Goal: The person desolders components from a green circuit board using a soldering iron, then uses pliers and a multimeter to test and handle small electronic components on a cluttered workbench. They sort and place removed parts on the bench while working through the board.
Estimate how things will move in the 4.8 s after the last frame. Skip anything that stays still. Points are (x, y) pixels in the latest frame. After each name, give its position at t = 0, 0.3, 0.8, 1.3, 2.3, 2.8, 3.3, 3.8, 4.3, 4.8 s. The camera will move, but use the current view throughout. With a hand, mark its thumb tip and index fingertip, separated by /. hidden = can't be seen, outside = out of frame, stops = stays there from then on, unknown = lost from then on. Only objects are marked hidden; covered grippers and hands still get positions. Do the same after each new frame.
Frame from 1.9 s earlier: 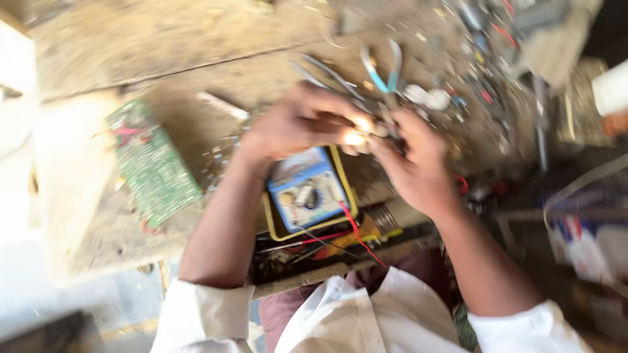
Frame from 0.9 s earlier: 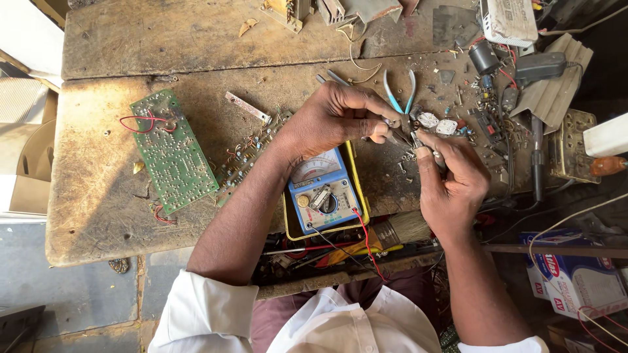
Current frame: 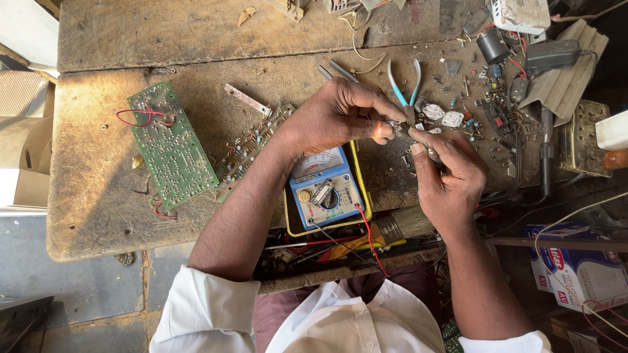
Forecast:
multimeter test probes: (426, 149) (424, 149) (423, 143) (410, 144) stops
right hand: (416, 145)/(416, 129) (415, 146)/(414, 131) (430, 145)/(435, 116) (408, 142)/(411, 123) (405, 143)/(408, 124) (408, 144)/(409, 128) stops

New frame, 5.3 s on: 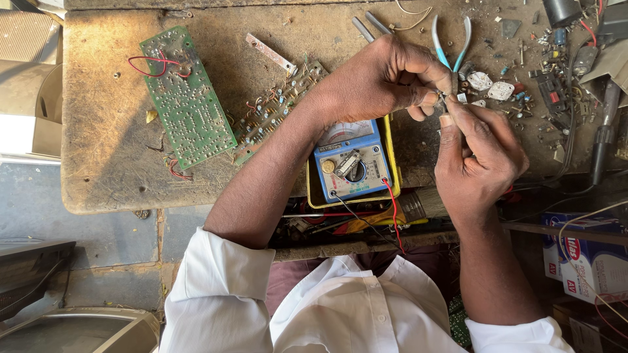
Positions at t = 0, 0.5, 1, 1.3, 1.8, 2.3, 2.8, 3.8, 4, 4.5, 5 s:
multimeter test probes: (448, 112) (480, 120) (527, 176) (529, 189) (518, 191) (508, 185) (463, 139) (458, 128) (457, 127) (455, 129) (451, 129)
small purple capacitor: (439, 93) (433, 87) (416, 103) (414, 114) (414, 114) (414, 114) (414, 114) hidden hidden hidden hidden
small purple capacitor: hidden hidden hidden hidden hidden (415, 83) (423, 83) (425, 94) stops
left hand: (436, 98)/(452, 91) (421, 96)/(438, 87) (411, 115)/(418, 109) (403, 95)/(416, 85) (419, 48)/(416, 67) (418, 68)/(432, 65) (417, 92)/(433, 83) (424, 108)/(444, 100) (425, 112)/(446, 98) (426, 116)/(446, 102) (424, 111)/(441, 102)
right hand: (447, 115)/(452, 101) (467, 116)/(474, 108) (512, 159)/(524, 159) (513, 171)/(526, 171) (506, 177)/(516, 176) (493, 168)/(503, 163) (446, 128)/(457, 116) (444, 119)/(453, 108) (442, 119)/(451, 107) (440, 120)/(450, 109) (438, 120)/(449, 106)

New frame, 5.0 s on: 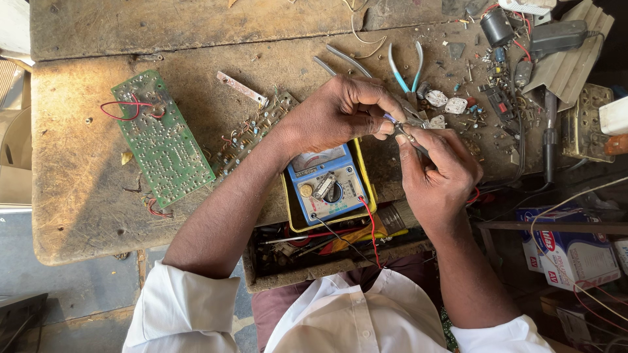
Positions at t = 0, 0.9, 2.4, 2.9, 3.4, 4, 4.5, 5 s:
multimeter test probes: (416, 144) (410, 139) (429, 144) (426, 141) (424, 143) (421, 143) stops
right hand: (403, 137)/(411, 124) (409, 138)/(411, 121) (412, 139)/(420, 132) (410, 136)/(418, 128) (408, 136)/(418, 128) (405, 136)/(415, 130) (405, 136)/(413, 130) (407, 138)/(415, 121)

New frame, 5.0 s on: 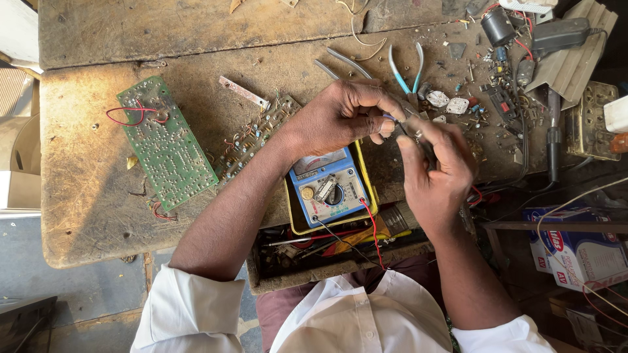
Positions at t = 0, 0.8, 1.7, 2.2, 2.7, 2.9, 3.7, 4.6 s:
multimeter test probes: (419, 143) (410, 137) (409, 133) (410, 133) (465, 156) (504, 178) (518, 213) (521, 217)
small purple capacitor: (389, 117) (389, 115) (396, 117) (397, 117) (388, 109) (376, 110) (343, 130) hidden
grey long-nose pliers: (360, 75) (360, 75) (360, 75) (360, 75) (360, 75) (360, 75) (360, 75) (384, 96)
left hand: (391, 127)/(405, 120) (392, 123)/(406, 119) (396, 124)/(408, 120) (395, 125)/(408, 119) (389, 121)/(396, 108) (371, 116)/(375, 111) (372, 106)/(360, 88) (371, 94)/(373, 81)
right hand: (408, 139)/(416, 122) (408, 139)/(410, 123) (408, 138)/(410, 125) (407, 137)/(410, 119) (448, 144)/(454, 136) (491, 168)/(497, 163) (507, 209)/(510, 206) (511, 213)/(512, 207)

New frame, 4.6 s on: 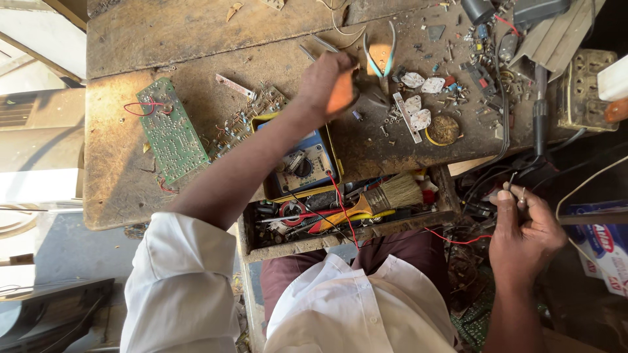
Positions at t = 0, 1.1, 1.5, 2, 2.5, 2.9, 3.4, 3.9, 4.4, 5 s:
multimeter test probes: (516, 198) (389, 113) (391, 115) (388, 118) (380, 113) (373, 115) (374, 111) (374, 112) (386, 121) (391, 120)
small purple capacitor: hidden (360, 93) (363, 98) (363, 104) stops
grey long-nose pliers: (355, 80) (302, 58) stops
left hand: (355, 82)/(357, 70) (361, 105)/(370, 85) (363, 113)/(371, 92) (363, 117)/(370, 100) (361, 117)/(367, 101) (361, 116)/(368, 103) stops
right hand: (505, 194)/(507, 188) (384, 108)/(383, 93) (386, 111)/(383, 96) (386, 116)/(380, 101) (384, 115)/(382, 93) (372, 118)/(372, 100) (376, 116)/(374, 103) (376, 115)/(375, 102) (377, 117)/(379, 103) (382, 118)/(382, 102)

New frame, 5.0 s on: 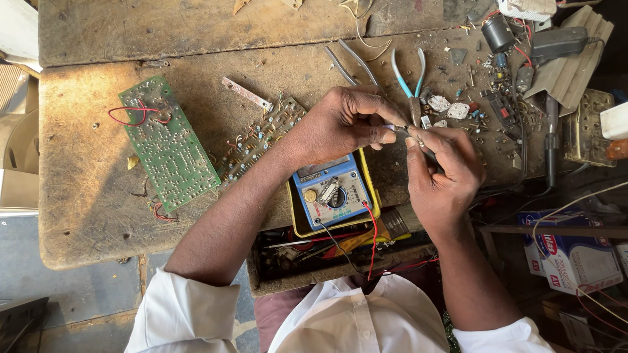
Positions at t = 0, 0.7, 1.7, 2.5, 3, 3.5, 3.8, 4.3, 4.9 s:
multimeter test probes: (423, 146) (421, 147) (409, 142) (410, 141) (411, 146) (496, 167) (517, 200) (416, 222) (477, 189)
small purple capacitor: (391, 127) (392, 128) (393, 126) (398, 125) (392, 126) (388, 105) (372, 86) (371, 101) (348, 113)
left hand: (392, 140)/(404, 127) (392, 139)/(404, 125) (392, 135)/(404, 126) (395, 134)/(407, 123) (391, 136)/(403, 125) (382, 113)/(397, 100) (373, 96)/(383, 84) (365, 106)/(373, 97) (365, 94)/(369, 69)
right hand: (411, 142)/(416, 127) (408, 142)/(412, 128) (406, 146)/(407, 129) (408, 144)/(409, 127) (404, 146)/(410, 127) (486, 160)/(492, 143) (498, 195)/(493, 183) (403, 223)/(411, 208) (460, 176)/(470, 172)

